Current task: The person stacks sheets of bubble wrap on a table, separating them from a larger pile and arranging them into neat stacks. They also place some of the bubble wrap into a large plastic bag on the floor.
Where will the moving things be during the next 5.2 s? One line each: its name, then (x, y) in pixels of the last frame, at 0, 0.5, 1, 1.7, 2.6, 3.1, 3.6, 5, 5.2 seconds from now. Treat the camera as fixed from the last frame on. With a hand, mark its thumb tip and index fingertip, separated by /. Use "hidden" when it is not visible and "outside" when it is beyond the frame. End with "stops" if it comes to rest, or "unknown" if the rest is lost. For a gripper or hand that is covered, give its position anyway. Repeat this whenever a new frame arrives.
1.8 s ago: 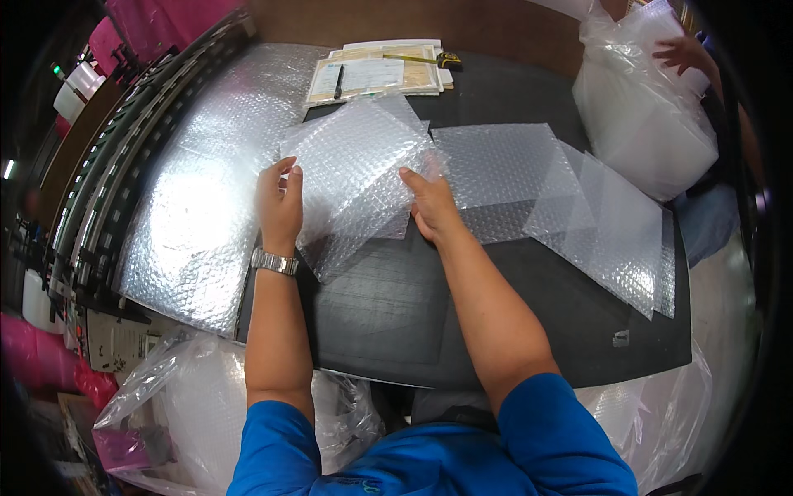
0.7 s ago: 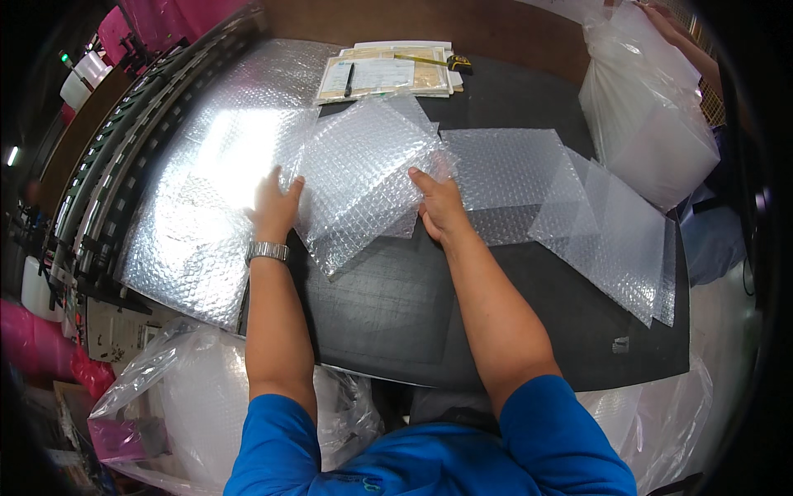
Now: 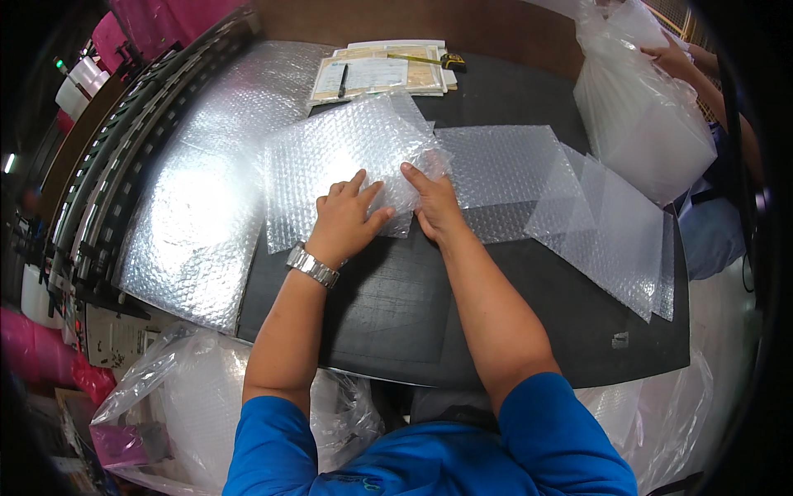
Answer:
stack of clear bubble wrap sheets: (357, 167) (358, 166) (360, 172) (359, 172) (364, 171) (344, 163) (352, 239) (375, 264) (373, 257)
left hand: (390, 214)/(377, 183) (403, 210)/(393, 172) (302, 165)/(301, 154) (281, 165)/(281, 155) (320, 181)/(295, 161) (405, 218)/(391, 181) (377, 277)/(360, 235) (233, 357)/(246, 241) (310, 351)/(234, 249)
right hand: (405, 167)/(412, 149) (407, 176)/(421, 149) (406, 175)/(422, 149) (406, 175)/(420, 149) (406, 174)/(422, 148) (412, 181)/(420, 148) (436, 233)/(438, 190) (483, 252)/(500, 177) (488, 247)/(514, 155)

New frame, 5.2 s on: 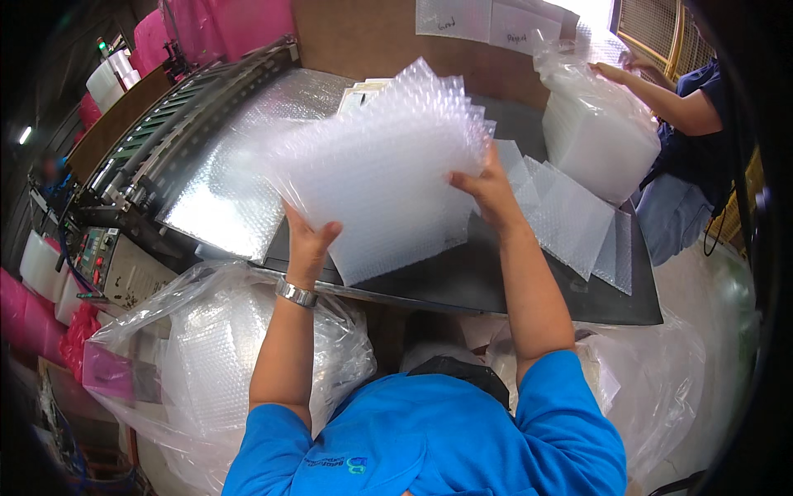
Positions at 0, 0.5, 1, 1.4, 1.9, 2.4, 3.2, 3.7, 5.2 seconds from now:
stack of clear bubble wrap sheets: (382, 181) (386, 167) (392, 189) (388, 175) (321, 162) (266, 182) (246, 202) (234, 207) (233, 199)
left hand: (338, 226)/(291, 180) (345, 218)/(302, 178) (349, 218)/(332, 188) (354, 222)/(329, 189) (314, 225)/(278, 209) (272, 257)/(236, 253) (234, 251)/(224, 243) (215, 262)/(236, 242) (230, 266)/(242, 246)
right hand: (448, 179)/(464, 136) (467, 190)/(456, 155) (452, 198)/(453, 152) (451, 187)/(464, 145) (422, 211)/(439, 175) (417, 238)/(417, 213) stops

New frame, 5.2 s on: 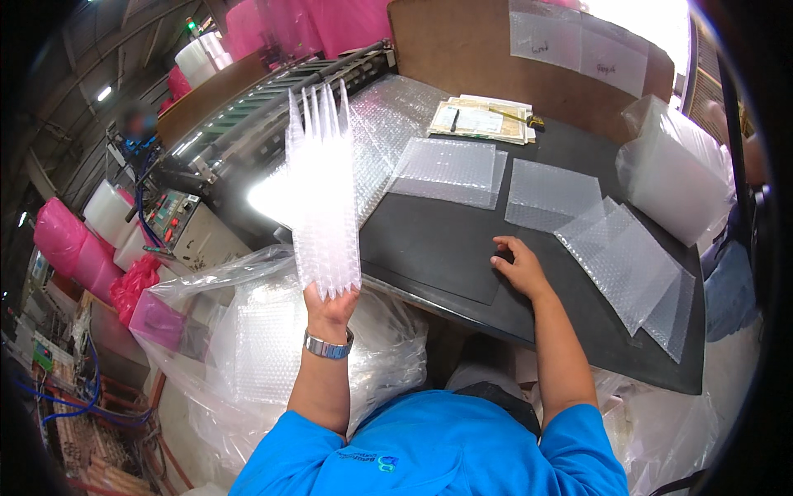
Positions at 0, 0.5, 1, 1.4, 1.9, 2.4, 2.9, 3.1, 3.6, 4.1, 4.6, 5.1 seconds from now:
stack of clear bubble wrap sheets: (322, 192) (368, 215) (370, 228) (374, 226) (389, 236) (391, 235) (361, 222) (330, 199) (365, 212) (390, 229) (386, 225) (387, 221)
left hand: (309, 253)/(324, 237) (331, 263)/(361, 248) (332, 266)/(360, 254) (336, 264)/(356, 252) (347, 263)/(370, 255) (343, 264)/(369, 257) (332, 262)/(337, 249) (339, 267)/(312, 254) (366, 283)/(332, 268) (368, 294)/(345, 277) (365, 292)/(352, 277) (369, 296)/(357, 276)
right hand: (496, 259)/(497, 240) (446, 179)/(436, 164) (444, 210)/(443, 194) (453, 231)/(458, 222) (459, 235)/(458, 233) (465, 241)/(462, 235) (463, 234)/(466, 218) (479, 220)/(484, 199) (467, 203)/(472, 173) (454, 167)/(458, 166) (433, 190)/(427, 184) (433, 190)/(424, 184)

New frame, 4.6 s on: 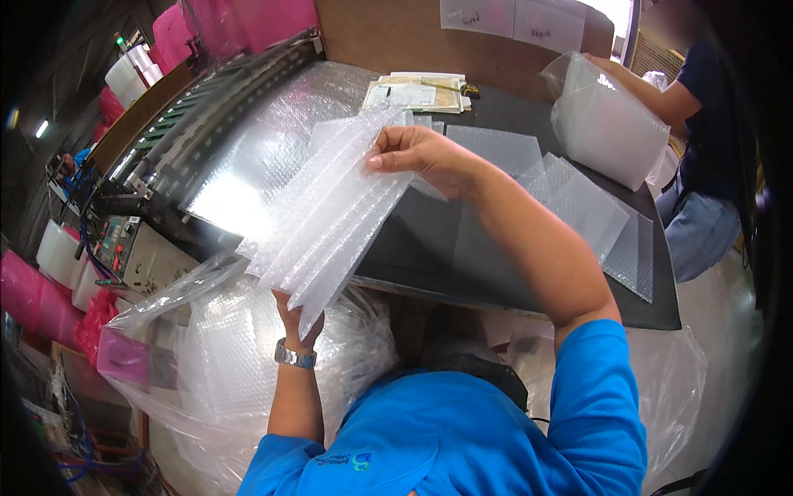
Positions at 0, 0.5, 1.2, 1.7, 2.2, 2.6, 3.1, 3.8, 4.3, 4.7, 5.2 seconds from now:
stack of clear bubble wrap sheets: (328, 211) (328, 206) (368, 196) (373, 212) (420, 233) (548, 276) (579, 419) (604, 377) stops
single clear bubble wrap sheet: hidden hidden (226, 35) (202, 315) (234, 353) stops
stack of clear bubble wrap sheets: (419, 122) (419, 122) (419, 122) (419, 122) (419, 122) (419, 122) (419, 122) (419, 122) (419, 122) (344, 126) (326, 122)
left hand: (318, 284)/(303, 271) (323, 287)/(307, 269) (365, 223)/(339, 214) (370, 231)/(360, 229) (385, 267)/(372, 240) (477, 302)/(468, 255) (424, 266)/(420, 245) (390, 254)/(389, 247) (402, 266)/(402, 261) (404, 270)/(405, 264) (317, 171)/(294, 153)
right hand: (372, 165)/(364, 161) (371, 166)/(361, 161) outside (222, 336)/(211, 317) (495, 255)/(525, 202) (613, 301)/(617, 278) (584, 462)/(587, 466) (507, 223)/(511, 200) (428, 128)/(443, 137) (388, 132)/(424, 143) (390, 142)/(411, 150)

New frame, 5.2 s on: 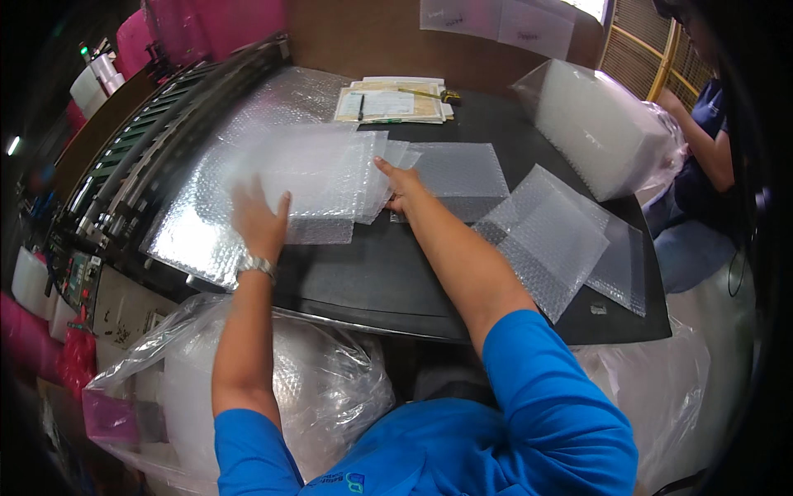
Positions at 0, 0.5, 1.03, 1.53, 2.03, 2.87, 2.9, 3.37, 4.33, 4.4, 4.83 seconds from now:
stack of clear bubble wrap sheets: (316, 176) (359, 193) (382, 193) (411, 220) (401, 234) (299, 199) (287, 198) (241, 219) (221, 228) (221, 228) (229, 230)
left hand: (291, 199)/(264, 179) (343, 243)/(314, 216) (311, 247)/(272, 206) (348, 271)/(330, 240) (369, 291)/(285, 210) (305, 276)/(257, 270) (298, 279)/(251, 273) (260, 301)/(219, 304) (207, 298)/(225, 275) (208, 299)/(225, 275) (215, 301)/(234, 276)
right hand: (372, 161)/(393, 166) (399, 191)/(418, 173) (457, 241)/(471, 180) (473, 263)/(481, 208) (491, 237)/(484, 195) (411, 236)/(431, 196) (411, 240)/(428, 203) (415, 249)/(417, 228) stops

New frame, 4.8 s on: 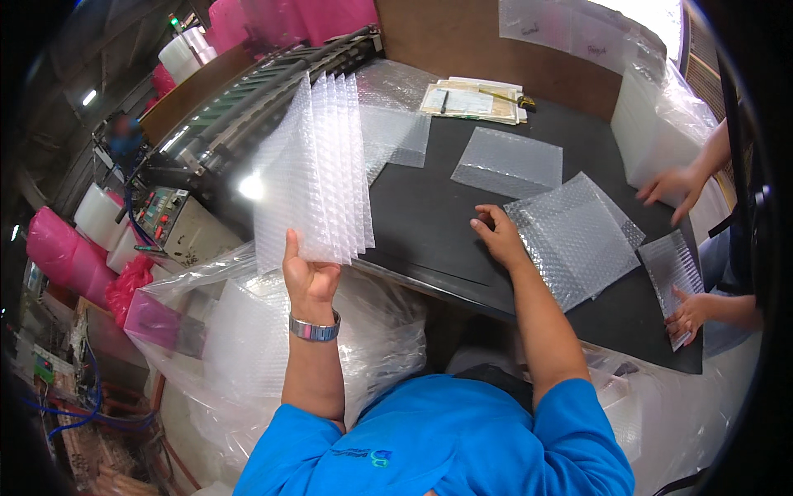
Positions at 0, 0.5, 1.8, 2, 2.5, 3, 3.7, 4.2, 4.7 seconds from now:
stack of clear bubble wrap sheets: (315, 174) (543, 273) (592, 395) (592, 395) hidden hidden hidden hidden hidden
left hand: (290, 230)/(310, 216) (431, 317)/(436, 283) (436, 272)/(442, 262) (439, 270)/(444, 260) (437, 225)/(421, 199) (433, 212)/(421, 193) (424, 211)/(412, 194) stops
right hand: (473, 224)/(478, 208) (601, 289)/(589, 277) (516, 353)/(516, 334) (479, 319)/(475, 287) unknown

